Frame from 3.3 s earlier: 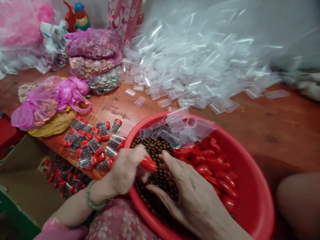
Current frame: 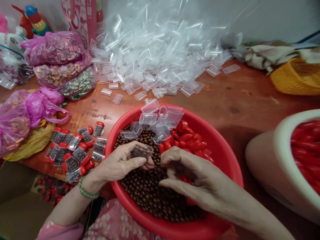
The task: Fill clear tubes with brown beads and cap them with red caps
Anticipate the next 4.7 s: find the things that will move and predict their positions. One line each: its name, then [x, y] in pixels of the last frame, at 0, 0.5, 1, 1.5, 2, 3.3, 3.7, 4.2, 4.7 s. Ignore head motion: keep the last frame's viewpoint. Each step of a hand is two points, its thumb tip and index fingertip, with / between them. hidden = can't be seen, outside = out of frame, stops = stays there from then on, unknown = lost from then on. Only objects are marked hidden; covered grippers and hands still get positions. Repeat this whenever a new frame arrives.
clear plastic tube: [142, 153] [140, 154] [141, 157] [143, 158] [139, 153] [142, 157] [143, 155] [134, 155] [135, 156]
red cap: hidden hidden [190, 164] [176, 161] [156, 154] [146, 146] [147, 146] [138, 142] [137, 143]
left hand: [152, 162]/[152, 155] [147, 171]/[154, 144] [149, 165]/[157, 152] [164, 172]/[158, 155] [160, 167]/[151, 152] [156, 165]/[156, 162] [150, 161]/[150, 163] [118, 127]/[146, 158] [122, 129]/[153, 158]
right hand: [162, 174]/[162, 170] [180, 175]/[171, 179] [181, 163]/[181, 154] [171, 162]/[173, 157] [170, 180]/[148, 170] [151, 149]/[142, 142] [150, 150]/[142, 141] [130, 170]/[134, 131] [128, 161]/[130, 135]

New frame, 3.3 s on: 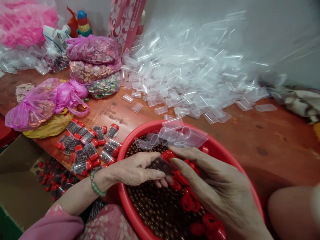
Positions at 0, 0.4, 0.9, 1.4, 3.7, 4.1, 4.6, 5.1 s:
clear plastic tube: [161, 166] [161, 165] [153, 162] [152, 163] hidden [156, 165] [83, 139] hidden
red cap: [169, 157] [168, 157] [161, 150] [157, 151] hidden [161, 153] [86, 131] hidden
left hand: [177, 178]/[175, 176] [166, 173]/[167, 175] [144, 130]/[165, 169] [144, 134]/[172, 171] [146, 147]/[159, 151] [162, 164]/[168, 162] [90, 140]/[87, 131] [140, 149]/[140, 147]
right hand: [174, 161]/[166, 151] [171, 162]/[164, 151] [145, 176]/[157, 139] [142, 166]/[153, 142] unknown

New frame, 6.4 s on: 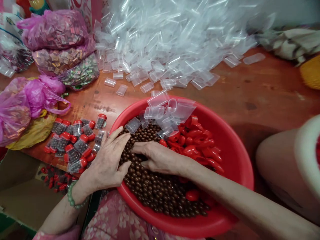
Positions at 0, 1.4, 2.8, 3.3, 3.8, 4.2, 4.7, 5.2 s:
clear plastic tube: hidden [144, 161] [146, 157] [151, 161] [151, 163] [151, 165] [149, 169] [146, 166]
red cap: hidden hidden [172, 167] [195, 157] [169, 168] [173, 165] [151, 165] [147, 159]
left hand: [127, 162]/[132, 136] [154, 167]/[154, 159] [175, 171]/[171, 165] [172, 174]/[174, 169] [168, 177]/[168, 176] [167, 179]/[168, 177] [175, 191]/[163, 188] [163, 181]/[159, 184]
right hand: [143, 162]/[133, 161] [166, 153]/[161, 156] [172, 173]/[170, 173] [194, 163]/[198, 154] [186, 173]/[167, 169] [181, 171]/[177, 166] [158, 169]/[154, 169] [144, 172]/[142, 154]

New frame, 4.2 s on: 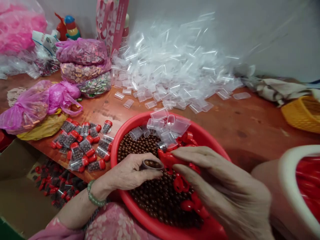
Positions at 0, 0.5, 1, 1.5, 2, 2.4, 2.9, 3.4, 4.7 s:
clear plastic tube: [151, 166] [149, 167] [146, 164] [145, 165] [147, 166] [150, 169] [148, 166] [145, 165] hidden
red cap: [171, 159] [152, 161] [149, 156] [148, 159] [152, 160] [153, 162] [151, 158] [146, 159] hidden
left hand: [165, 176]/[166, 175] [171, 180]/[161, 183] [162, 169]/[157, 180] [164, 174]/[156, 183] [172, 178]/[156, 180] [164, 180]/[156, 183] [162, 167]/[155, 179] [162, 170]/[155, 174] [123, 154]/[129, 140]
right hand: [177, 166]/[174, 157] [158, 166]/[155, 162] [144, 169]/[145, 150] [144, 171]/[144, 148] [156, 163]/[150, 158] [156, 164]/[151, 163] [142, 172]/[150, 148] [142, 178]/[144, 153] [139, 167]/[130, 162]

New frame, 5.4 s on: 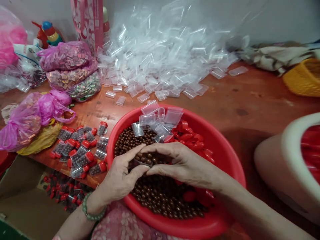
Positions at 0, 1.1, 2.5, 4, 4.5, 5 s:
clear plastic tube: [145, 160] [141, 162] [141, 159] [147, 161] [140, 156] [143, 158]
left hand: [148, 166]/[148, 145] [147, 168]/[147, 141] [149, 166]/[150, 156] [152, 173]/[151, 160] [160, 160]/[147, 156] [158, 162]/[154, 158]
right hand: [146, 169]/[135, 158] [145, 166]/[136, 157] [177, 163]/[170, 158] unknown

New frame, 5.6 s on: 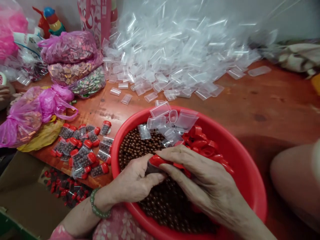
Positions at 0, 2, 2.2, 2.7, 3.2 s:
clear plastic tube: [154, 169] [143, 171] [102, 160] hidden hidden
red cap: [158, 161] [142, 162] [104, 151] hidden hidden
clear plastic tube: [144, 131] [144, 131] [144, 131] [144, 131] [139, 138]
left hand: [168, 177]/[175, 173] [159, 175]/[157, 164] [108, 157]/[109, 146] [125, 141]/[130, 135] [129, 135]/[137, 132]

